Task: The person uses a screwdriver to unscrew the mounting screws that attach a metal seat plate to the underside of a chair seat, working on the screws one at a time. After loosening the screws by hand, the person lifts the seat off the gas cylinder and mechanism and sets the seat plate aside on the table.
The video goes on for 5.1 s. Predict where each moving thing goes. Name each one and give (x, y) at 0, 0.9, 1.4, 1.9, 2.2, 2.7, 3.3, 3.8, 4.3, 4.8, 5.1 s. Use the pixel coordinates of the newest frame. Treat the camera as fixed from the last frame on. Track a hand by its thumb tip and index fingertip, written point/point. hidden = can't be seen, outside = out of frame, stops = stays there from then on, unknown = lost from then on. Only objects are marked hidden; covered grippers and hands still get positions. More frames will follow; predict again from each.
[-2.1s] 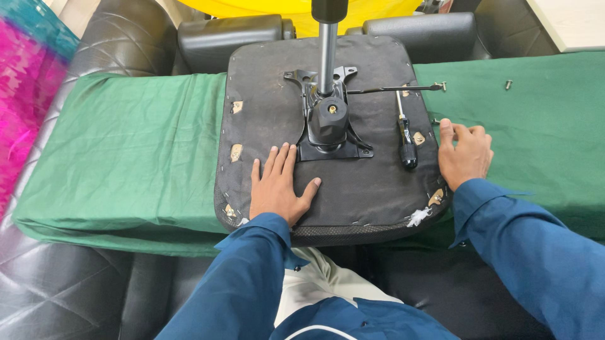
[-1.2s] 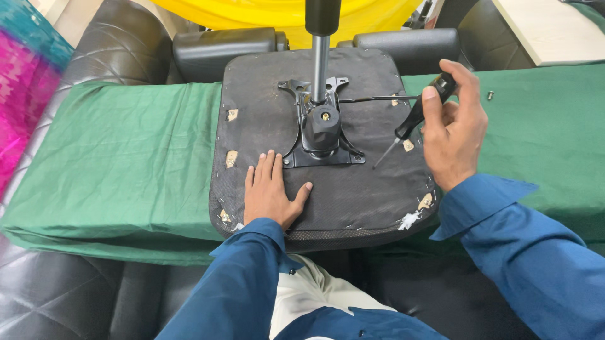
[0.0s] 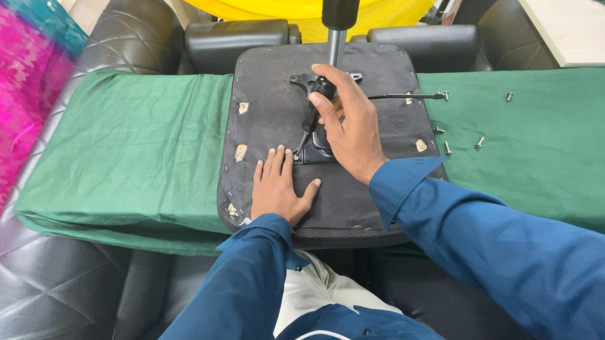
right hand: (311, 98)/(315, 68) (304, 105)/(307, 74) (303, 99)/(297, 78) (310, 83)/(306, 72) (312, 85)/(306, 71) (308, 89)/(299, 72) (309, 90)/(304, 78) (309, 93)/(302, 78) (309, 95)/(302, 80) (312, 96)/(302, 79) (305, 103)/(299, 85)

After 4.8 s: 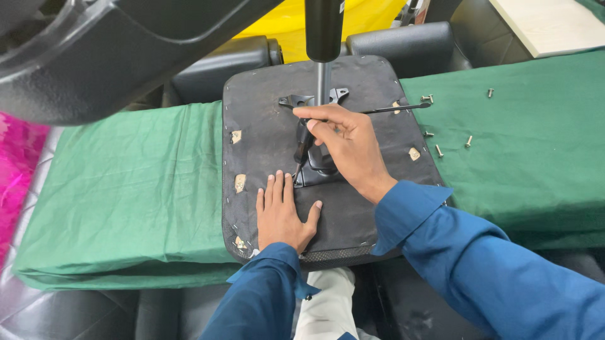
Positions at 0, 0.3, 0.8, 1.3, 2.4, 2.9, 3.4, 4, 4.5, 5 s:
left hand: (318, 205)/(285, 175) (318, 205)/(286, 174) (318, 205)/(286, 175) (318, 207)/(286, 177) (319, 207)/(287, 178) (318, 207)/(286, 177) (317, 203)/(288, 178) (308, 190)/(291, 179) stops

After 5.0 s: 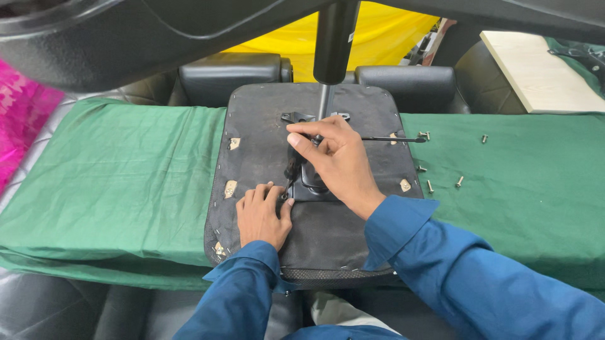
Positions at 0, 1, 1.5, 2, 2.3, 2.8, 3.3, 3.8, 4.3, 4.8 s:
black-handled screwdriver: (294, 165) (297, 162) (300, 162) (300, 163) (296, 163) (304, 156) (309, 162) (305, 165) (295, 165) (301, 165)
right hand: (294, 140)/(291, 127) (309, 140)/(302, 122) (314, 138)/(308, 121) (311, 137)/(303, 121) (303, 138)/(299, 119) (317, 135)/(309, 117) (324, 140)/(316, 123) (315, 139)/(308, 125) (298, 139)/(296, 124) (306, 147)/(311, 125)

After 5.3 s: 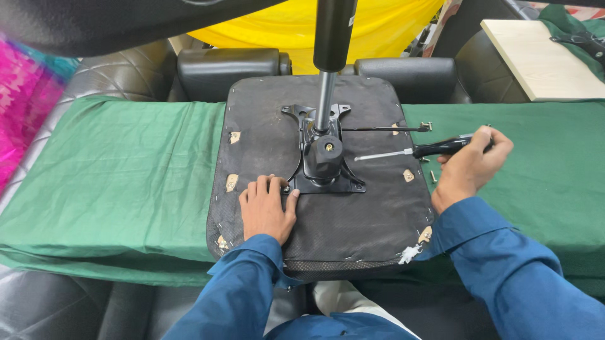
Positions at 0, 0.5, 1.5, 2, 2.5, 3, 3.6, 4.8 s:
black-handled screwdriver: (423, 150) (371, 171) (374, 162) stops
left hand: (296, 192)/(284, 184) (291, 189)/(281, 186) (293, 194)/(287, 184) (294, 184)/(279, 186) (294, 178)/(279, 185) (291, 185)/(279, 187) (292, 194)/(282, 184) (291, 192)/(282, 182)
right hand: (484, 125)/(480, 127) (379, 191)/(396, 179) (368, 193)/(384, 171) stops

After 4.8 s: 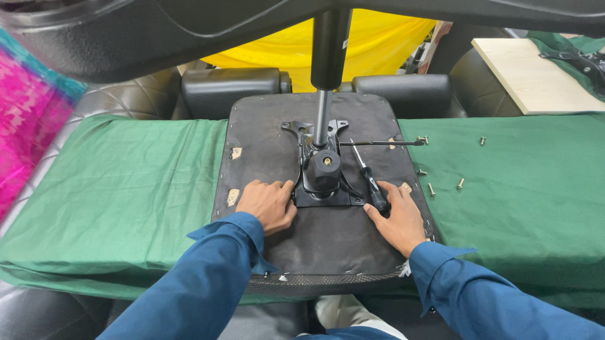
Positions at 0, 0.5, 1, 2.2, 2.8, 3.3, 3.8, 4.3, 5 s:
small silver screw: hidden (292, 194) hidden hidden (356, 174) hidden hidden hidden hidden
left hand: (291, 203)/(282, 194) (290, 196)/(277, 203) (289, 202)/(278, 199) (296, 178)/(284, 187) (356, 173)/(343, 182) (311, 173)/(296, 171) (322, 195)/(301, 172) (342, 117)/(308, 97) (345, 63)/(320, 35)
right hand: (367, 208)/(380, 183) (367, 207)/(380, 183) (366, 207)/(380, 183) (365, 205)/(382, 181) (355, 182)/(353, 167) (427, 185)/(432, 180) (431, 196)/(435, 192) (371, 192)/(382, 170) (381, 200)/(386, 179)

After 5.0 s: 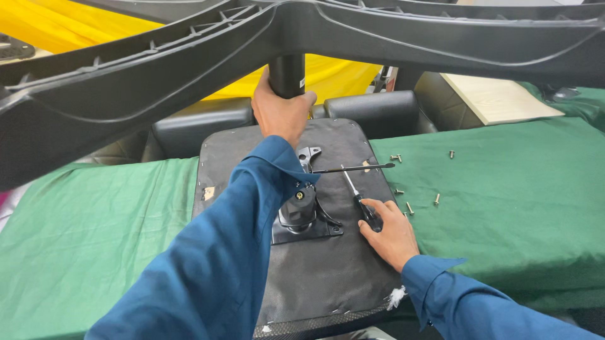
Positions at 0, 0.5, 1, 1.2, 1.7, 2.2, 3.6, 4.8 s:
metal seat plate with gas cylinder and wheeled base: (296, 194) (225, 188) (132, 222) (109, 233) (103, 245) (107, 243) (84, 239) (84, 239)
left hand: (308, 93)/(281, 66) (213, 90)/(188, 70) (85, 129)/(57, 114) (61, 153)/(43, 138) (23, 163)/(5, 145) (43, 154)/(9, 156) (259, 229)/(229, 208) (254, 227)/(229, 209)
right hand: (361, 223)/(364, 201) (359, 222)/(360, 199) (353, 220)/(352, 197) (352, 220)/(350, 198) (348, 221)/(348, 193) (346, 223)/(347, 196) (384, 214)/(387, 199) (360, 218)/(367, 195)

